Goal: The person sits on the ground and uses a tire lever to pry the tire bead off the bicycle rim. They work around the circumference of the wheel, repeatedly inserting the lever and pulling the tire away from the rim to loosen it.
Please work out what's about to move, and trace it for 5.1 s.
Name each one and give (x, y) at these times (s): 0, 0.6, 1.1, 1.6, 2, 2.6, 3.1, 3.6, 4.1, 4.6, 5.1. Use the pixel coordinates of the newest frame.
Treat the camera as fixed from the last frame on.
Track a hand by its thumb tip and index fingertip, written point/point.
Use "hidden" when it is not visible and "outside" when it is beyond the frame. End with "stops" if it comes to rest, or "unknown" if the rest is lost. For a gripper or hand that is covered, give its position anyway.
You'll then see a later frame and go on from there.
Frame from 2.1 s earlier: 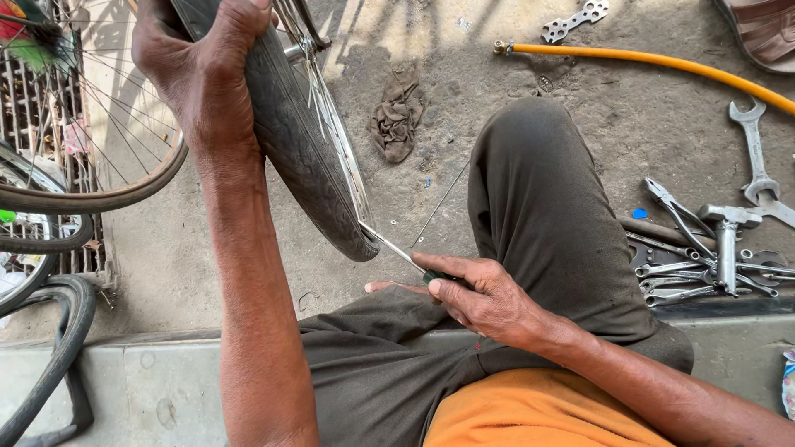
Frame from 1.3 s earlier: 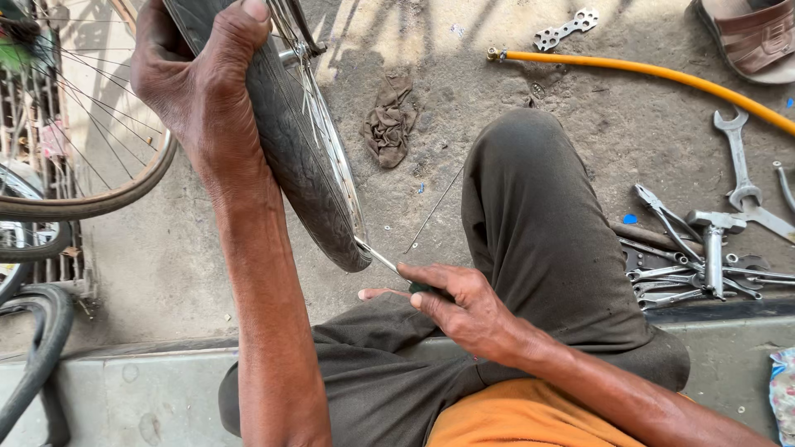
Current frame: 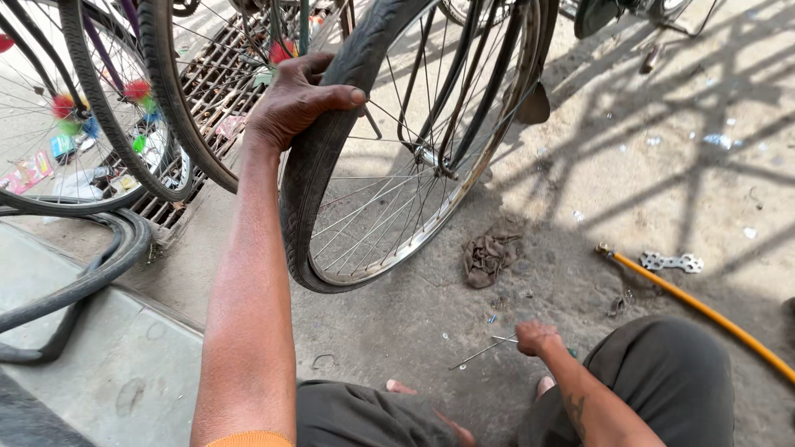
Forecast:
green-handled screwdriver: (513, 340) (501, 302) stops
metal tire lever: (371, 120) (378, 127) (403, 107) (399, 127) (445, 60) (340, 161) (359, 182) (373, 198) (385, 211) (482, 132) (424, 123)
bicycle front wheel with black tire: (410, 143) (408, 140) (401, 142) (407, 146) (421, 143) (397, 160) (397, 164) (401, 148) (415, 144) (411, 145) (404, 152)
left hand: (361, 102)/(349, 62) (306, 226)/(266, 188) (343, 267)/(321, 257) (339, 264)/(323, 263) (330, 207)/(317, 205) (336, 177)/(302, 186) (331, 180)/(306, 195) (328, 184)/(302, 195) (344, 256)/(323, 249) (334, 168)/(320, 155) (341, 153)/(315, 170)
right hand: (521, 335)/(518, 332) (372, 120)/(382, 105) (398, 120)/(400, 110) (398, 134)/(392, 140) (435, 79)/(422, 91) (385, 143)/(366, 155) (303, 165)/(311, 152) (334, 194)/(344, 195) (397, 230)/(384, 208) (509, 151)/(495, 143) (335, 54)/(348, 71)

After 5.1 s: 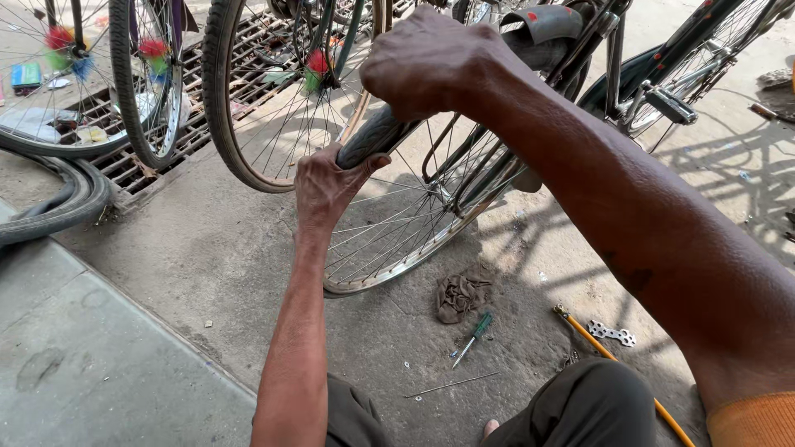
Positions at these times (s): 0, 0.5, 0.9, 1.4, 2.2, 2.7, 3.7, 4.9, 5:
metal tire lever: (461, 161) (415, 140) (401, 186) (389, 196) (370, 212) (287, 286) (343, 306) (375, 304) (421, 277)
left hand: (384, 165)/(348, 174) (388, 167)/(352, 167) (369, 189)/(331, 171) (347, 193)/(318, 196) (329, 191)/(317, 190) (339, 217)/(317, 194) (337, 212)/(315, 203) (335, 201)/(305, 205) (334, 202)/(304, 205)
right hand: (418, 82)/(430, 99) (441, 173)/(426, 151) (423, 213)/(405, 193) (367, 162)/(370, 171) (369, 236)/(365, 222) (283, 288)/(276, 286) (340, 305)/(334, 309) (385, 303)/(386, 308) (425, 285)/(430, 293)

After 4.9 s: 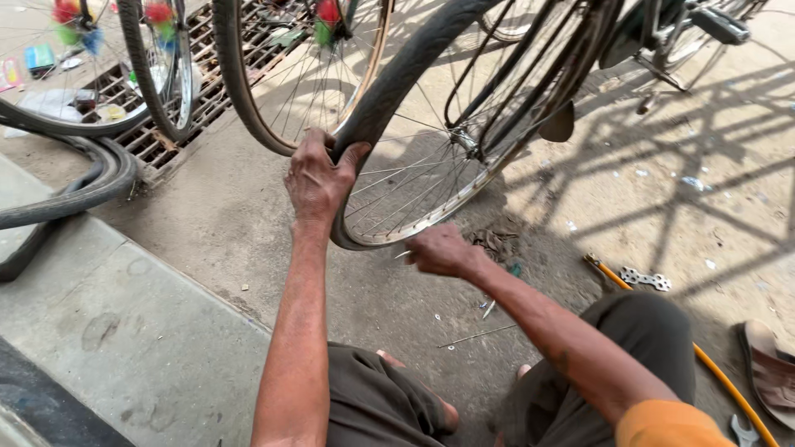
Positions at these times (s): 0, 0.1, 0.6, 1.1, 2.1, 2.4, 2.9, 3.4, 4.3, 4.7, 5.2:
metal tire lever: (407, 253) (453, 223) (537, 181) (520, 158) (490, 118) (504, 121) (516, 65) outside (498, 62) (467, 35) hidden
bicycle front wheel with black tire: (460, 127) (469, 129) (476, 129) (454, 124) (468, 102) (482, 88) (481, 101) (468, 109) (467, 109) (467, 119) (457, 111)
left hand: (363, 146)/(334, 152) (363, 147)/(332, 152) (359, 146)/(331, 150) (345, 225)/(330, 221) (334, 140)/(318, 153) (437, 57)/(395, 73) (446, 33)/(394, 55) (441, 28)/(395, 68) (447, 34)/(398, 54) (409, 65)/(379, 92) (405, 66)/(375, 95)
right hand: (417, 252)/(418, 257) (457, 231)/(462, 239) (534, 136)/(521, 146) (490, 122)/(476, 138) (482, 120)/(476, 125) (494, 127)/(490, 127) (573, 35)/(538, 48) outside (499, 101)/(498, 74) (525, 29)/(516, 40) (474, 5)/(475, 26)

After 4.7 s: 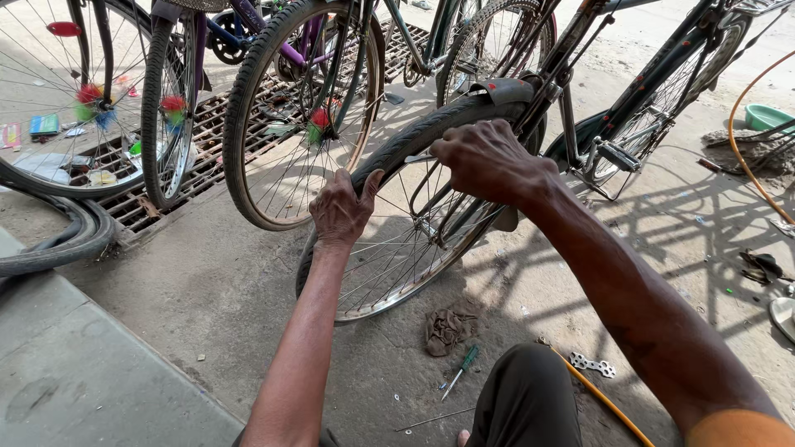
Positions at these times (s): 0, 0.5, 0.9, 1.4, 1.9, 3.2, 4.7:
metal tire lever: (422, 158) hidden hidden hidden (398, 188) (307, 270) (303, 320)
bicycle front wheel with black tire: (422, 217) (415, 210) (414, 221) (424, 223) (436, 203) (431, 221) (431, 226)
left hand: (377, 173)/(352, 190) (374, 174)/(349, 192) (373, 178)/(349, 192) (367, 174)/(345, 191) (366, 173)/(348, 192) (378, 202)/(344, 203) (378, 204)/(339, 193)
right hand: (465, 158)/(458, 165) (427, 139)/(427, 153) unknown

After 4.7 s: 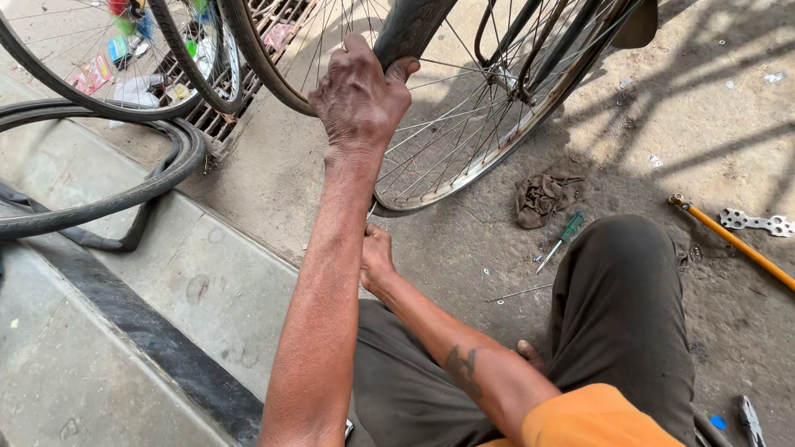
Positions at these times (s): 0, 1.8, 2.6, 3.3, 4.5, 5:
metal tire lever: (370, 214) (535, 48) outside (416, 18) (350, 161) (387, 151)
bicycle front wheel with black tire: (499, 75) hidden (491, 55) (492, 47) (506, 68) (508, 65)
right hand: (347, 222)/(343, 225) (526, 59)/(512, 65) outside (450, 46)/(412, 11) (332, 162)/(328, 167) (393, 157)/(378, 163)

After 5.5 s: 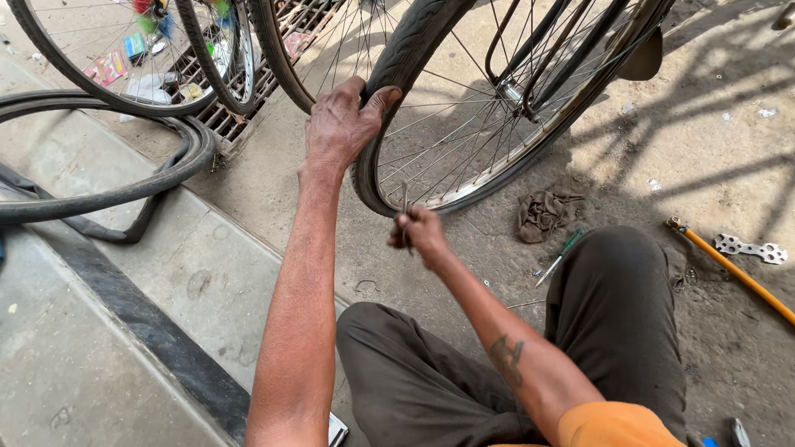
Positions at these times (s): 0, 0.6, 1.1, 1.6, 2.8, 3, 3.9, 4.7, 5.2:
metal tire lever: (405, 217) (376, 215) (383, 201) (430, 211) (429, 218) (430, 221) (486, 291) stops
bicycle front wheel with black tire: (509, 87) (503, 90) (498, 89) (488, 85) (485, 83) (491, 83) (515, 84) stops
left hand: (395, 95)/(366, 108) (397, 96)/(363, 102) (401, 99)/(367, 107) (398, 97)/(368, 105) (395, 100)/(366, 105) (396, 103)/(366, 108) (375, 80)/(381, 115) (397, 86)/(408, 117) (399, 83)/(394, 99)
right hand: (397, 209)/(390, 215) (364, 214)/(359, 216) (388, 191)/(402, 202) (441, 219)/(442, 220) (444, 227)/(439, 228) (443, 229)/(433, 228) (431, 146)/(432, 112) (432, 135)/(425, 121) (419, 138)/(415, 113)

